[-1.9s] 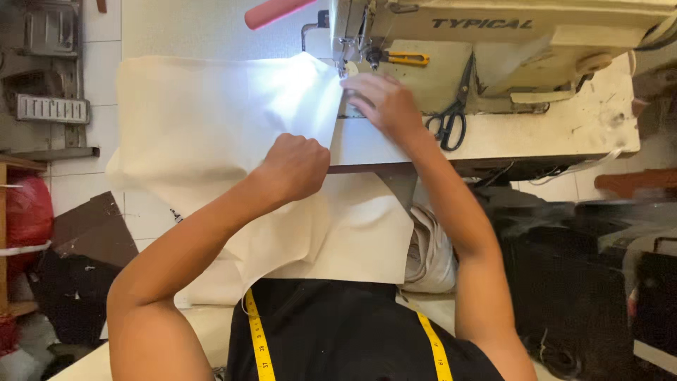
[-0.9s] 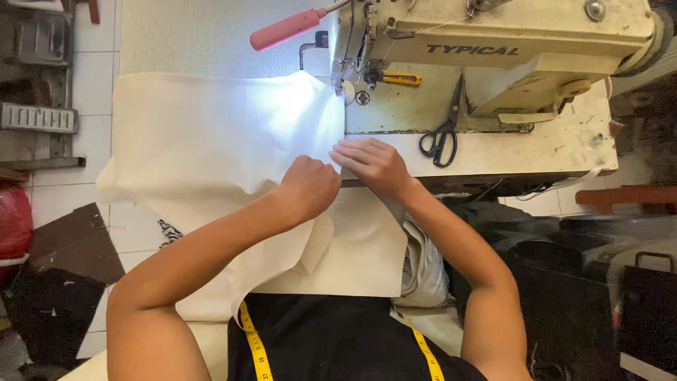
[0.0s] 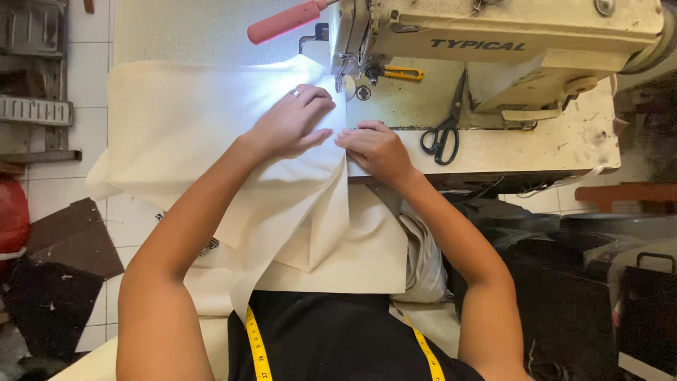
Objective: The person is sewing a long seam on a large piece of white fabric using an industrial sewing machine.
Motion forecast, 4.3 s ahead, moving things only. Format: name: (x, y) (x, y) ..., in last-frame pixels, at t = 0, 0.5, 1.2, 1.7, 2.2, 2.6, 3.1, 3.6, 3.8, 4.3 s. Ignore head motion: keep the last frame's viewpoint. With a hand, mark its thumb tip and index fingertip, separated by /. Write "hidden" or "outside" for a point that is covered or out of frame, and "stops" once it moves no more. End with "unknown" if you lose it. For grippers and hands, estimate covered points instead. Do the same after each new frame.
large white fabric: (233, 153) (222, 129) (218, 132) (215, 133) (218, 135) (215, 139) (215, 141) (220, 151) (218, 155) (212, 158)
sewing machine handwheel: (656, 40) (656, 40) (656, 40) (672, 26) outside stops
left hand: (331, 131)/(331, 108) (328, 105)/(328, 71) (328, 102)/(328, 73) (327, 100)/(330, 73) (285, 110)/(273, 78) (253, 104)/(242, 68) (302, 185)/(290, 167) (275, 234)/(269, 229) (263, 228)/(265, 219) (258, 258)/(250, 240)
right hand: (342, 146)/(336, 144) (341, 117)/(332, 112) (370, 115)/(355, 103) (663, 13)/outside (424, 168)/(411, 166) (321, 207)/(329, 190) (316, 213)/(314, 210) (313, 236)/(310, 231) (308, 255)/(304, 233) (311, 282)/(304, 267)

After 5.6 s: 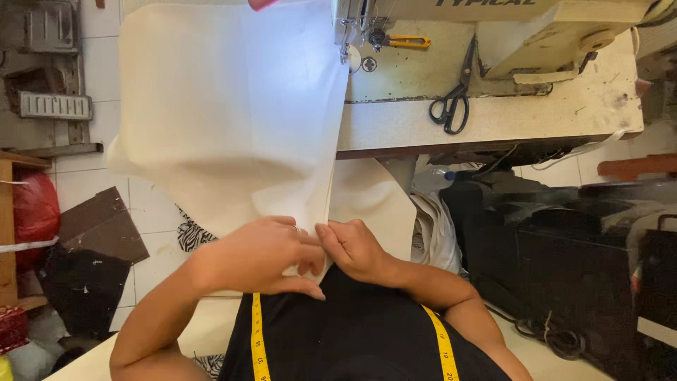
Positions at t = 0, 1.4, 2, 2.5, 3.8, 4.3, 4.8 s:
large white fabric: (238, 127) (235, 120) (248, 130) (241, 120) (229, 116) (228, 104) (232, 88)
left hand: (324, 285)/(308, 268) (324, 206)/(314, 211) (270, 82)/(249, 52) (309, 110)/(316, 85) (322, 108)/(320, 76) (321, 80)/(320, 45) (320, 67)/(320, 31)
right hand: (320, 227)/(334, 249) (339, 127)/(331, 120) (352, 145)/(344, 143) (349, 148)/(341, 144) (354, 122)/(341, 124) (353, 94)/(337, 96) (347, 80)/(335, 79)

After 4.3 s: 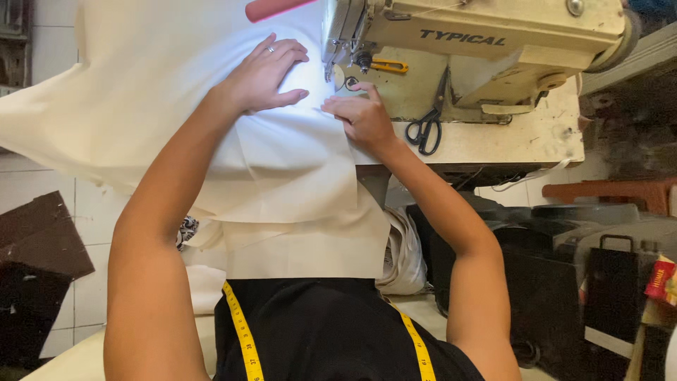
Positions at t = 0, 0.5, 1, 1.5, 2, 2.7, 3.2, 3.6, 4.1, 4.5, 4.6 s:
large white fabric: (206, 111) (212, 95) (206, 90) (207, 81) (221, 102) (198, 106) (205, 104) (208, 119) (211, 132) (214, 139) (215, 139)
sewing machine handwheel: (622, 40) (622, 40) (622, 40) (621, 38) (604, 44) (604, 44) (604, 44) hidden hidden hidden hidden
left hand: (305, 95)/(305, 61) (304, 83)/(306, 48) (303, 81)/(304, 47) (299, 79)/(301, 43) (252, 41)/(237, 24) (192, 36)/(181, 14) (297, 201)/(312, 178) (300, 203)/(313, 197) (319, 224)/(320, 221) stops
right hand: (335, 111)/(319, 111) (330, 97)/(318, 95) (415, 89)/(415, 82) (630, 47)/(665, 21) (430, 134)/(428, 125) (294, 194)/(292, 176) (315, 199)/(314, 169) (325, 217)/(316, 208) (328, 224)/(325, 233) (314, 247)/(321, 256) (313, 248)/(321, 256)

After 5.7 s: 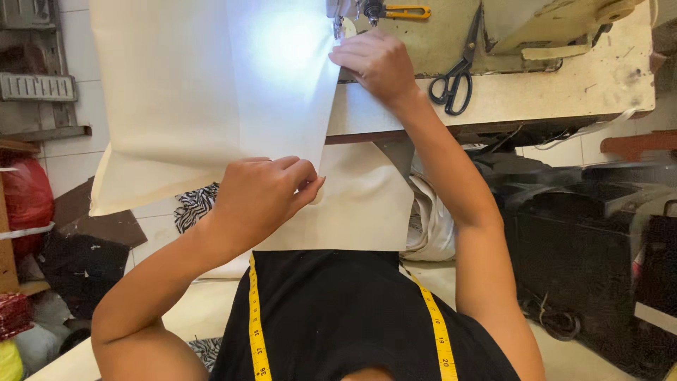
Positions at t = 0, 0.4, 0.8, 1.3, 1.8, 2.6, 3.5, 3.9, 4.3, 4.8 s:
large white fabric: (217, 95) (214, 105) (217, 95) (221, 91) (219, 87) (213, 85) (205, 62) stops
left hand: (318, 176)/(298, 188) (333, 191)/(328, 194) (341, 202)/(338, 198) (273, 83)/(251, 42) (270, 85)/(255, 37) (311, 88)/(308, 43) (304, 37)/outside (302, 34)/outside stops
right hand: (338, 52)/(329, 59) (334, 115)/(325, 110) (341, 126)/(332, 121) (347, 126)/(338, 125) (346, 124)/(335, 123) (345, 108)/(336, 111) (342, 58)/(329, 59) (341, 61)/(326, 58) outside outside

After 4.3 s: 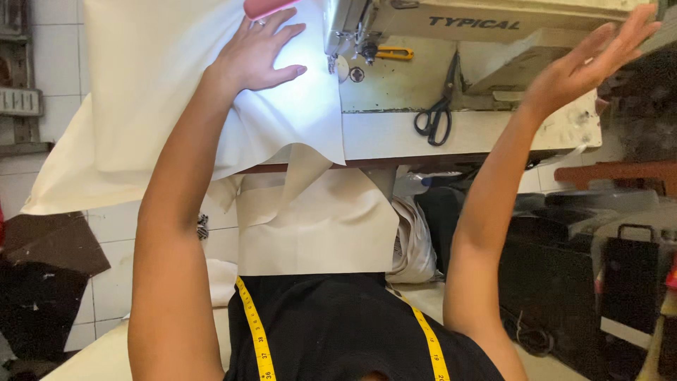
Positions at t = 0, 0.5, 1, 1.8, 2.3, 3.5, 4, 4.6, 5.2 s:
large white fabric: (206, 90) (203, 91) (200, 98) (211, 108) (220, 106) (222, 114) (219, 110) stops
sewing machine handwheel: (640, 30) (633, 26) (619, 41) hidden hidden hidden hidden hidden hidden
left hand: (302, 69)/(303, 28) (299, 70)/(300, 27) (280, 49)/(276, 33) (159, 54)/(118, 20) (166, 52)/(150, 28) (327, 173)/(324, 171) (334, 164)/(327, 165) (332, 162)/(328, 163) (341, 169)/(332, 166)
right hand: (592, 43)/(625, 15) (607, 63)/(652, 41) (329, 181)/(325, 180) (307, 177)/(304, 164) (320, 182)/(317, 193) (328, 199)/(331, 209) (322, 201)/(331, 211) (341, 143)/(331, 135) (340, 160)/(336, 160)

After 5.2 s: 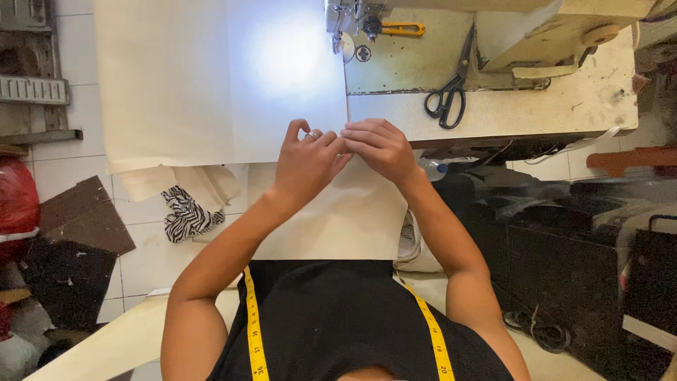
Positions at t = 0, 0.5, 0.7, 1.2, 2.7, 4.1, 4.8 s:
large white fabric: (222, 90) (219, 97) (220, 97) (215, 90) (199, 85) (199, 79) (194, 71)
left hand: (347, 154)/(337, 150) (326, 144)/(320, 97) (326, 146)/(321, 97) (321, 134)/(319, 84) (316, 107)/(328, 73) (315, 105)/(327, 72) (310, 106)/(322, 73)
right hand: (343, 143)/(339, 144) (347, 148)/(343, 147) (349, 144)/(344, 145) (345, 130)/(341, 129) (507, 68)/(530, 58) (512, 68)/(530, 56) outside

